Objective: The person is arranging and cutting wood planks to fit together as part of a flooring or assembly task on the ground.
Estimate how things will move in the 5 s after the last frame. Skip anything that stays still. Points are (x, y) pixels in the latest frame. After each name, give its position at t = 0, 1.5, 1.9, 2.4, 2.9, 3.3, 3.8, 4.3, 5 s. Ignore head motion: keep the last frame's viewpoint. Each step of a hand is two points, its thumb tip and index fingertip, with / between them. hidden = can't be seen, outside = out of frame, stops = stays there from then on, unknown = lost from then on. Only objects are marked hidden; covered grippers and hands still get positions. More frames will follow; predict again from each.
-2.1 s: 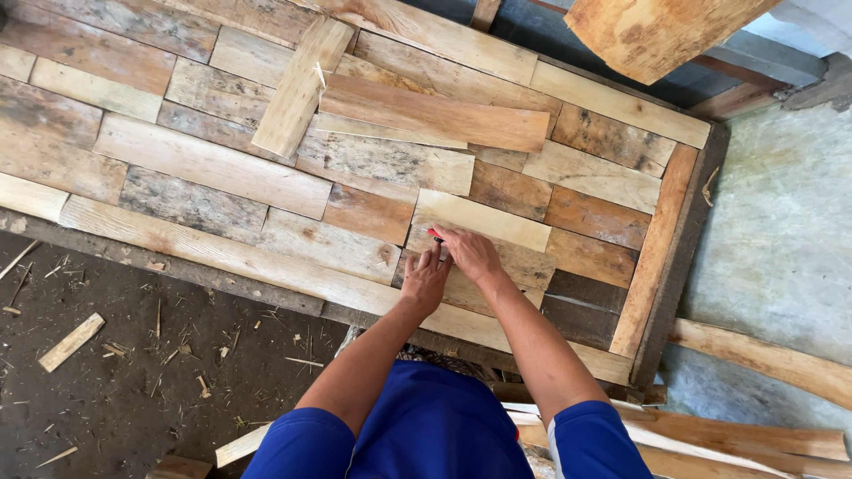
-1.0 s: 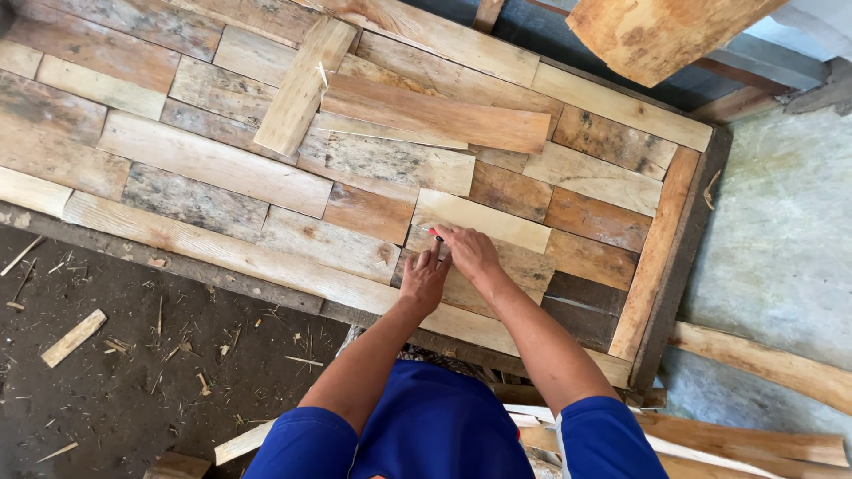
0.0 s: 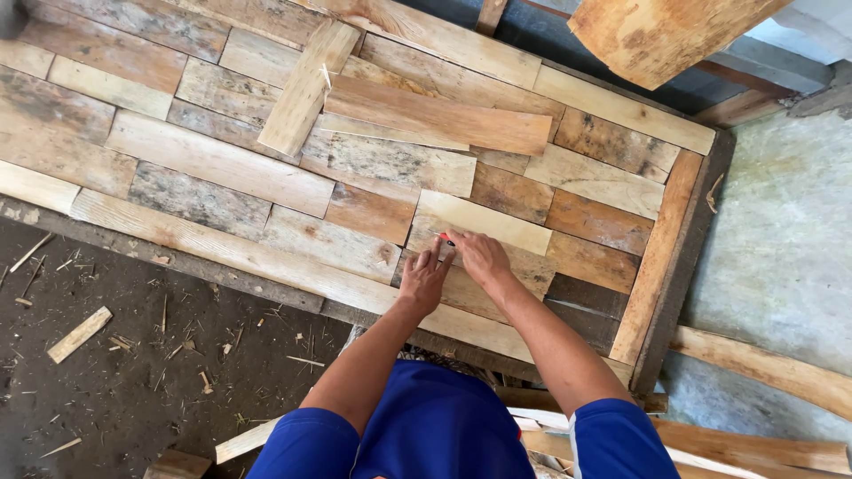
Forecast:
red utility knife: (446, 239) (486, 252) (498, 254) (511, 259) (528, 266) (535, 268) (553, 273) (565, 277) (569, 277)
left hand: (434, 284)/(451, 250) (430, 286)/(451, 249) (430, 286)/(451, 249) (430, 285)/(452, 248) (432, 284)/(453, 249) (431, 285)/(453, 248) (438, 290)/(455, 248) (447, 286)/(456, 248) (455, 286)/(458, 248)
right hand: (473, 247)/(450, 229) (510, 258)/(489, 242) (524, 264)/(502, 246) (532, 267)/(517, 253) (545, 274)/(532, 258) (558, 279)/(539, 260) (577, 287)/(558, 267) (592, 291)/(568, 269) (597, 292)/(575, 270)

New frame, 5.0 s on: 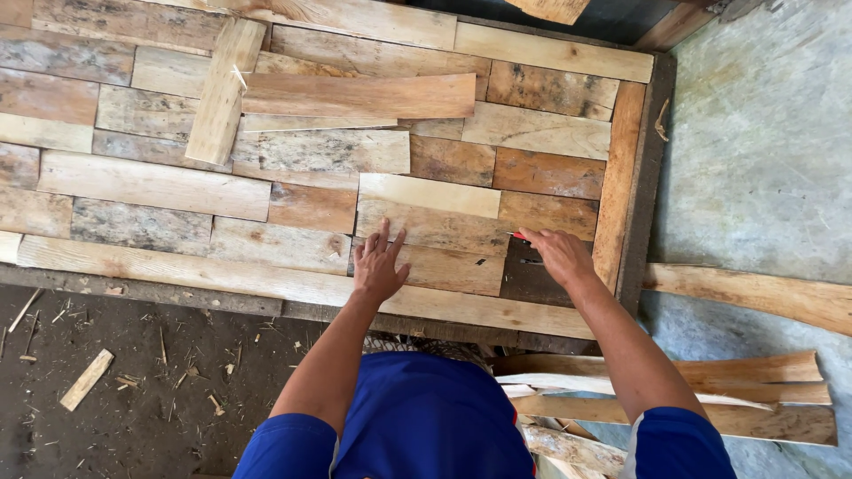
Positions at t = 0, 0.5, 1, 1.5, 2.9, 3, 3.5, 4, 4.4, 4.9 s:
red utility knife: (519, 236) (528, 237) (531, 236) (432, 219) (374, 220) (373, 221) (376, 219) (379, 219) (386, 221) (397, 221)
right hand: (549, 245)/(524, 227) (558, 249)/(532, 229) (551, 244)/(533, 230) (444, 223)/(432, 210) (391, 221)/(368, 210) (396, 222)/(368, 210) (401, 222)/(373, 210) (406, 226)/(378, 211) (418, 224)/(385, 211) (427, 225)/(393, 212)

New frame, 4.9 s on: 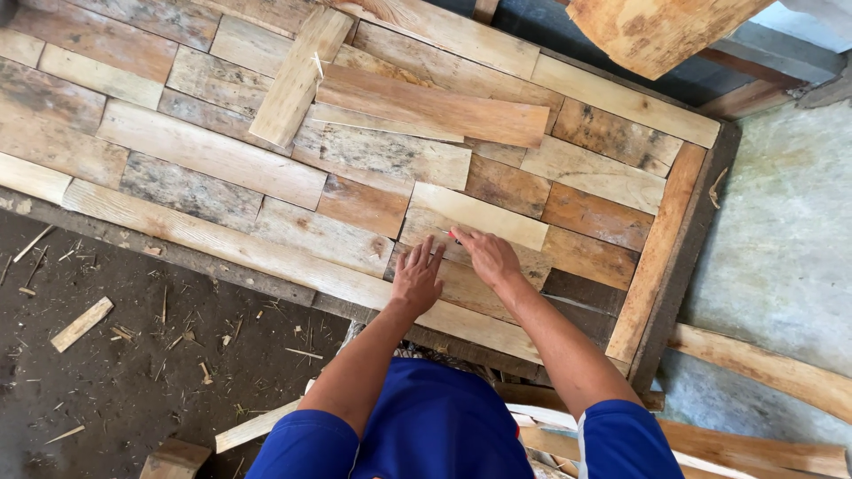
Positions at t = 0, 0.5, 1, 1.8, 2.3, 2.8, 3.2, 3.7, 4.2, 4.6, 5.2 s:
red utility knife: (454, 236) (465, 239) (481, 245) (500, 253) (503, 250) (518, 256) (517, 258) (522, 257) (538, 266) (550, 268) (569, 277)
left hand: (441, 283)/(441, 243) (442, 283)/(440, 242) (442, 284)/(442, 242) (455, 283)/(443, 242) (477, 291)/(481, 253) stops
right hand: (483, 246)/(453, 226) (497, 250)/(467, 231) (509, 254)/(480, 234) (527, 262)/(502, 243) (531, 261)/(505, 240) (547, 270)/(520, 247) (549, 275)/(521, 249) (554, 273)/(523, 250) (567, 278)/(540, 255) (575, 284)/(553, 261) (594, 292)/(572, 269)

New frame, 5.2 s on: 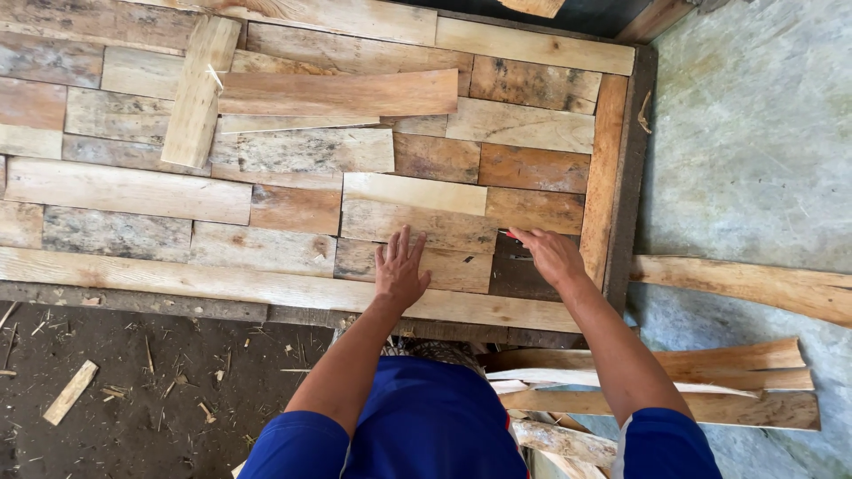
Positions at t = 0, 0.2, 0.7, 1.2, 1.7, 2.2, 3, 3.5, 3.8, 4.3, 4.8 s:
red utility knife: (511, 236) (521, 237) (496, 228) (404, 212) (401, 222) (411, 203) (429, 179) (468, 200) (482, 198) (502, 202) (504, 235)
narrow wood veneer offcut: hidden hidden hidden hidden hidden hidden (400, 154) (420, 166) (450, 146) (469, 149) (479, 154)
left hand: (427, 273)/(422, 232) (427, 273)/(421, 233) (424, 275)/(419, 233) (419, 281)/(415, 237) (420, 282)/(412, 240) (419, 279)/(417, 236) (419, 280)/(418, 234) (422, 279)/(418, 233) (424, 279)/(419, 232) (422, 271)/(421, 234) (397, 255)/(394, 225)
right hand: (538, 245)/(512, 227) (551, 247)/(524, 229) (492, 237)/(497, 225) (412, 220)/(409, 211) (406, 231)/(413, 224) (417, 212)/(421, 207) (430, 188)/(431, 169) (464, 208)/(474, 199) (476, 201)/(486, 193) (493, 202)/(504, 196) (487, 239)/(503, 234)

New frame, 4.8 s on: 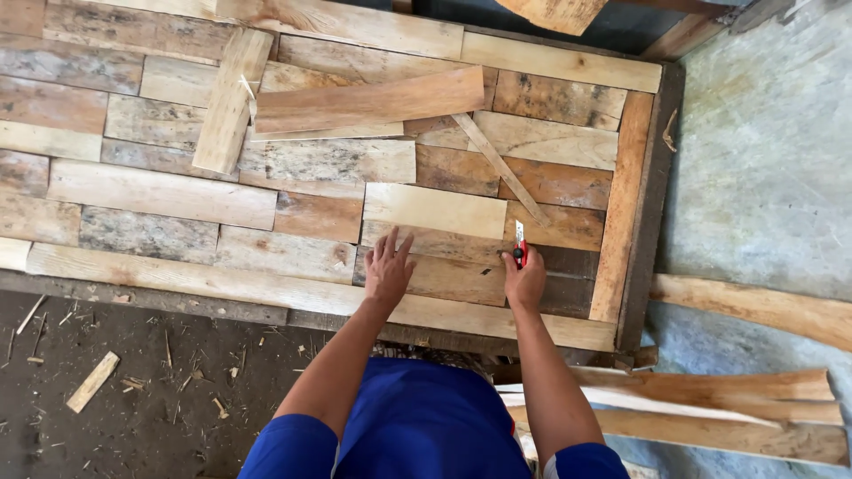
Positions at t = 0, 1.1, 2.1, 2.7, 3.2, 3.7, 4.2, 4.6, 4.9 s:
red utility knife: (520, 249) (529, 248) (525, 246) (523, 245) (524, 244) (427, 227) (379, 226) stops
right hand: (504, 253)/(520, 248) (506, 253)/(517, 247) (506, 250)/(515, 245) (506, 250)/(514, 245) (505, 248)/(514, 243) (424, 239)/(430, 221) (385, 237)/(378, 216) stops

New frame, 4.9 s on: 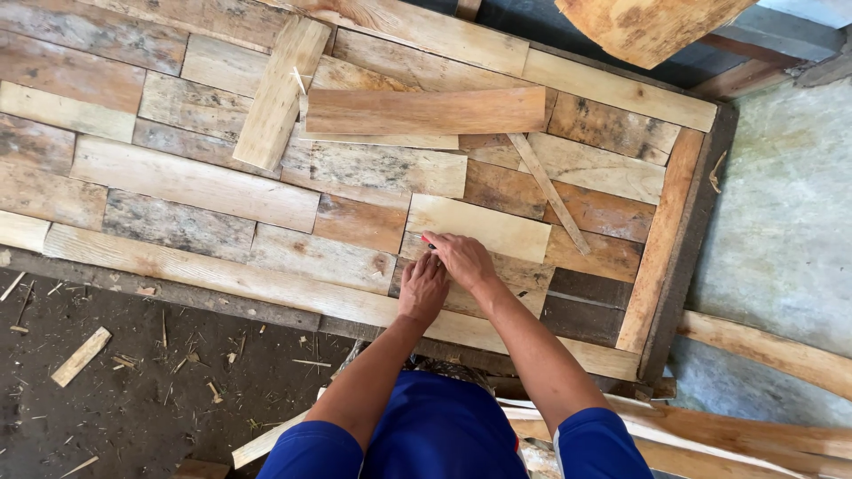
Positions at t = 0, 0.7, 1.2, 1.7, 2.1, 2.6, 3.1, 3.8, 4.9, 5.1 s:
red utility knife: (427, 241) (427, 241) (430, 242) (431, 241) (435, 243) (444, 246) (449, 248) (457, 248) (470, 253) (472, 254)
right hand: (434, 251)/(426, 231) (449, 247)/(426, 233) (452, 250)/(430, 233) (458, 248)/(434, 233) (457, 251)/(436, 234) (462, 255)/(444, 237) (477, 255)/(451, 240) (483, 257)/(457, 240) (493, 263)/(473, 246) (498, 263)/(475, 246)

